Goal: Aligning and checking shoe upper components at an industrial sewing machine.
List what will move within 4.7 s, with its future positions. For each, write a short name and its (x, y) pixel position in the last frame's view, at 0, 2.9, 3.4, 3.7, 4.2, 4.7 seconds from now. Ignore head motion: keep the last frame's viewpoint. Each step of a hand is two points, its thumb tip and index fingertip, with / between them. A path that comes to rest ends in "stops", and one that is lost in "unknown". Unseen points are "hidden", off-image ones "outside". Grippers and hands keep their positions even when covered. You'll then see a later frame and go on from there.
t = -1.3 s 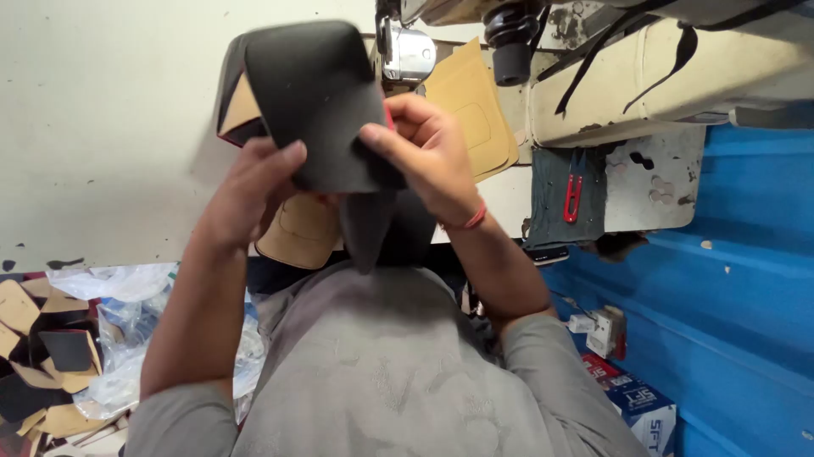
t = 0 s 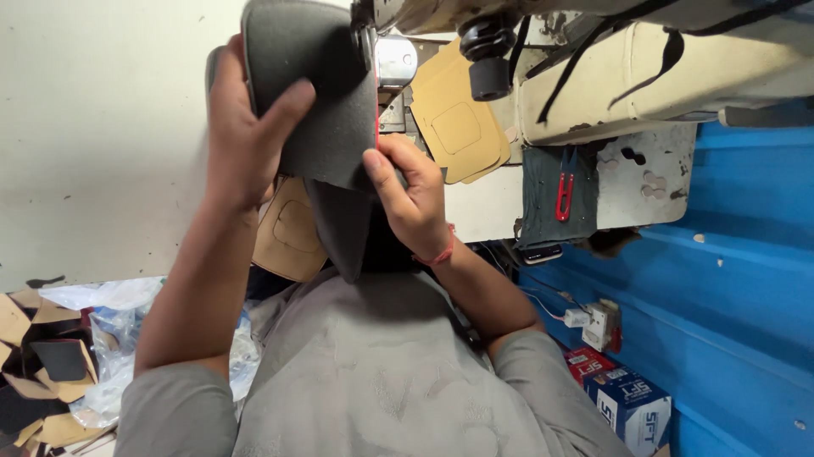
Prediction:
black panel with red lining: (314, 95) (261, 85) stops
stack of stitched tan panels: (290, 235) (290, 235) (150, 184) (171, 178) stops
plain black panel: hidden (406, 208) (387, 196) (382, 190) (369, 198) (365, 184)
left hand: (308, 88)/(277, 31) (249, 106)/(233, 73) (260, 161)/(275, 137) (367, 208)/(346, 160) (362, 214)/(341, 168) (353, 200)/(351, 167)
right hand: (373, 155)/(362, 147) (775, 153)/outside (398, 204)/(425, 151) (397, 199)/(415, 156) (402, 206)/(421, 156) (461, 133)/(484, 118)

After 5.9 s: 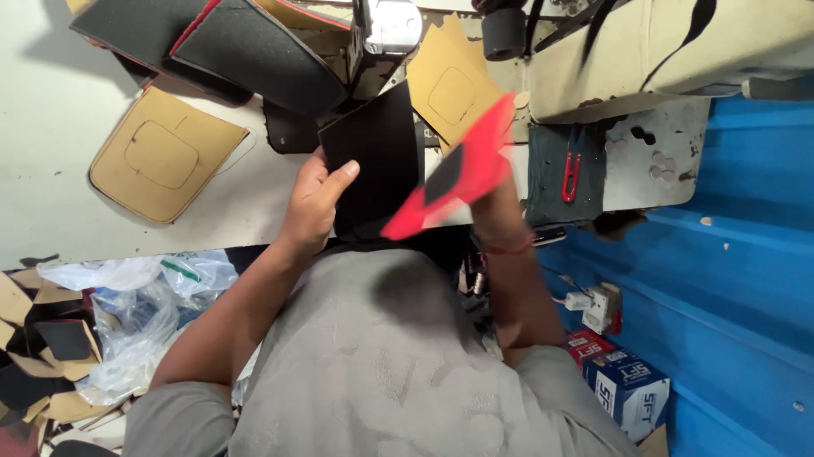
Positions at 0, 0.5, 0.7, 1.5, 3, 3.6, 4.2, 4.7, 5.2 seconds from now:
tan panel with stitched square: (453, 171) (365, 163) (362, 163) (342, 145) (324, 107) (317, 104) (304, 19) outside (285, 43)
left hand: (350, 164)/(362, 137) (325, 156)/(351, 137) (334, 163)/(348, 137) (314, 140)/(319, 118) (316, 132)/(305, 82) (313, 152)/(324, 110) (304, 67)/(321, 47) (296, 4)/outside (314, 92)/(316, 68)
right hand: (455, 173)/(453, 161) (406, 187)/(411, 161) (406, 190)/(412, 162) (399, 152)/(394, 153) (400, 170)/(388, 162) (383, 186)/(365, 189) (377, 111)/(359, 120) (356, 148)/(346, 149) (362, 181)/(360, 177)

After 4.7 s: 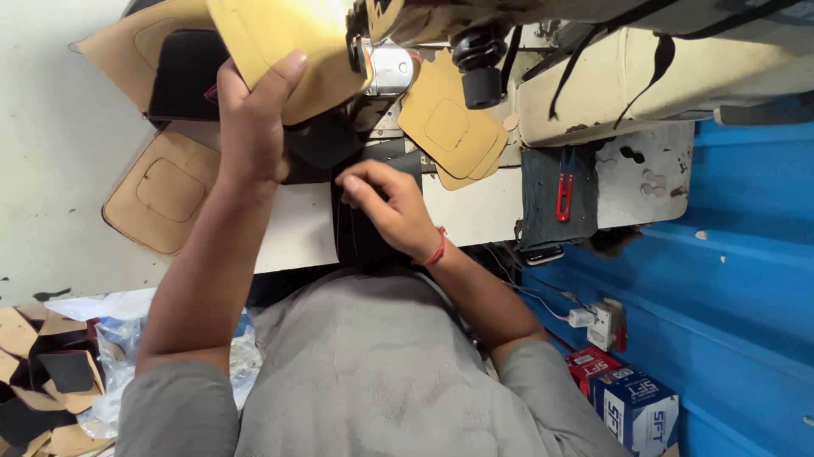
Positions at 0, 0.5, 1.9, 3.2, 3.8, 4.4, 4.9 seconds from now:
tan panel with stitched square: (290, 51) (285, 98) (275, 48) (281, 67) (287, 87) (289, 64) (303, 99)
grey sewing machine lever: (764, 114) (764, 114) (764, 114) (733, 125) (767, 115) (769, 115) (759, 116)
left hand: (294, 58)/(294, 40) (312, 135)/(314, 112) (295, 60)/(307, 54) (329, 96)/(310, 64) (329, 115)/(312, 79) (306, 89)/(325, 85) (316, 131)/(362, 133)
right hand: (352, 182)/(343, 183) (359, 212)/(357, 208) (352, 213)/(354, 209) (650, 133)/(703, 126) (683, 124)/(740, 114) (677, 124)/(742, 118) (666, 123)/(731, 115)

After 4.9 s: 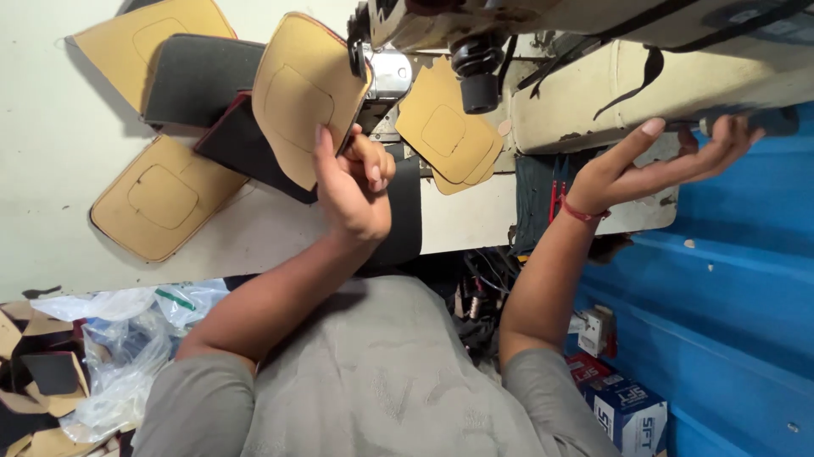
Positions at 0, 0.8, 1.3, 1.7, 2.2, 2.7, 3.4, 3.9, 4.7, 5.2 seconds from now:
tan panel with stitched square: (305, 99) (299, 114) (310, 129) (309, 116) (294, 55) (298, 30) (293, 122) stops
plain black panel: (399, 216) (399, 216) (399, 216) (399, 216) (399, 216) (399, 216) (386, 212) (389, 210) (339, 168) hidden
tan panel with stitched square: (446, 127) (446, 127) (446, 127) (446, 127) (446, 127) (446, 127) (439, 121) (433, 134) (488, 182) (351, 181)
grey sewing machine lever: (750, 123) (744, 124) (744, 124) (744, 124) (744, 124) (724, 125) (730, 130) stops
left hand: (318, 131)/(363, 133) (268, 108)/(226, 62) (296, 160)/(267, 124) (321, 174)/(283, 127) (307, 105)/(263, 54) (309, 70)/(268, 13) (368, 209)/(357, 172) (375, 228)/(365, 190) (313, 173)/(309, 152) (294, 169)/(324, 145)
right hand: (661, 130)/(724, 123) (383, 209)/(384, 175) (362, 197)/(346, 199) (372, 180)/(353, 187) (404, 134)/(394, 123) (646, 129)/(697, 116) (464, 137)/(490, 105) (447, 151)/(467, 143) (495, 191)/(480, 170) (392, 196)/(392, 186)

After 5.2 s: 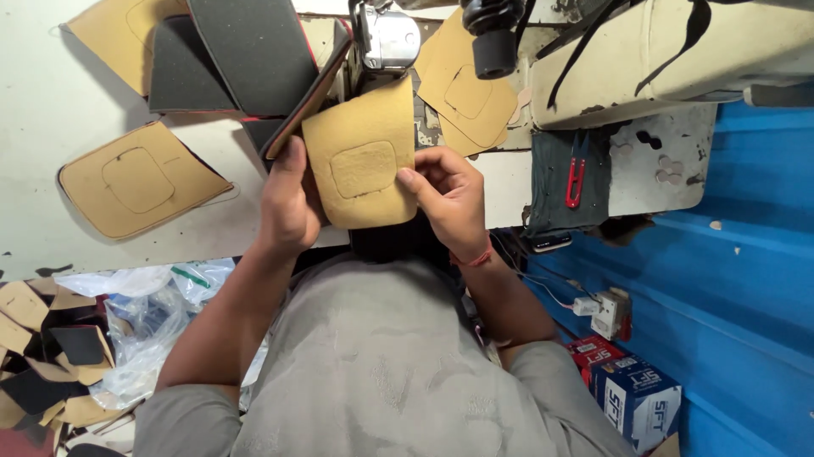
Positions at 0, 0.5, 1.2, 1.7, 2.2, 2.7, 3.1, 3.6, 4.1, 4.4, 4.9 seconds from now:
tan panel with stitched square: (362, 159) (352, 156) (321, 133) (325, 126) (326, 121) (331, 126) (326, 127) (318, 128) (312, 95) (303, 44) (288, 14)
grey sewing machine lever: (778, 95) (778, 95) (778, 95) (801, 89) (796, 92) (765, 97) (802, 85) stops
left hand: (303, 145)/(334, 120) (320, 151)/(337, 126) (302, 118)/(290, 81) (303, 112)/(295, 76) (302, 106)/(295, 71) (304, 115)/(299, 79) (297, 113)/(296, 76) (316, 153)/(319, 130) (308, 139)/(322, 102) (300, 80)/(314, 61) (291, 26)/(296, 3)
right hand: (405, 174)/(405, 163) (406, 168)/(413, 150) (392, 131)/(388, 134) (716, 99)/(783, 83) (704, 102)/(766, 85) (678, 110)/(739, 92) (491, 148)/(495, 117) (381, 191)/(377, 188) (381, 165)/(371, 175) (375, 119)/(361, 128) (361, 134)/(344, 142)

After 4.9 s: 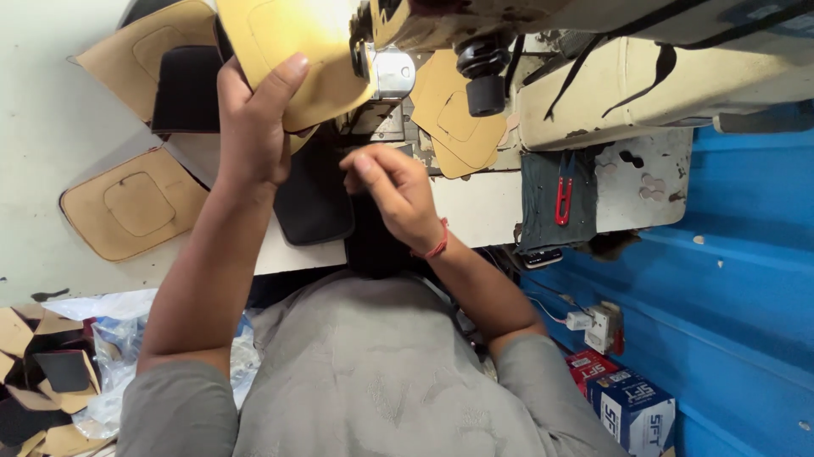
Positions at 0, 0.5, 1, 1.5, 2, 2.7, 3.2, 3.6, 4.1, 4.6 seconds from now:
tan panel with stitched square: (296, 53) (294, 115) (292, 86) (287, 85) (311, 124) (311, 120) (320, 132) (315, 95) (312, 58) (303, 44)
grey sewing machine lever: (764, 122) (764, 122) (764, 122) (764, 122) (764, 122) (764, 122) (764, 122) (764, 122) (764, 122) (733, 126)
left hand: (300, 65)/(304, 43) (326, 136)/(333, 132) (332, 106)/(340, 104) (311, 108)/(343, 119) (429, 179)/(443, 181) (292, 156)/(266, 128) (317, 180)/(305, 160) (320, 149)/(300, 122) (318, 95)/(297, 67) (312, 64)/(291, 34)
right hand: (363, 162)/(346, 168) (361, 202)/(355, 201) (359, 206)/(356, 203) (358, 209)/(357, 203) (366, 213)/(363, 195) (368, 199)/(353, 192) (379, 195)/(362, 200) (379, 163)/(363, 170) (534, 148)/(538, 134) (668, 131)/(720, 121)

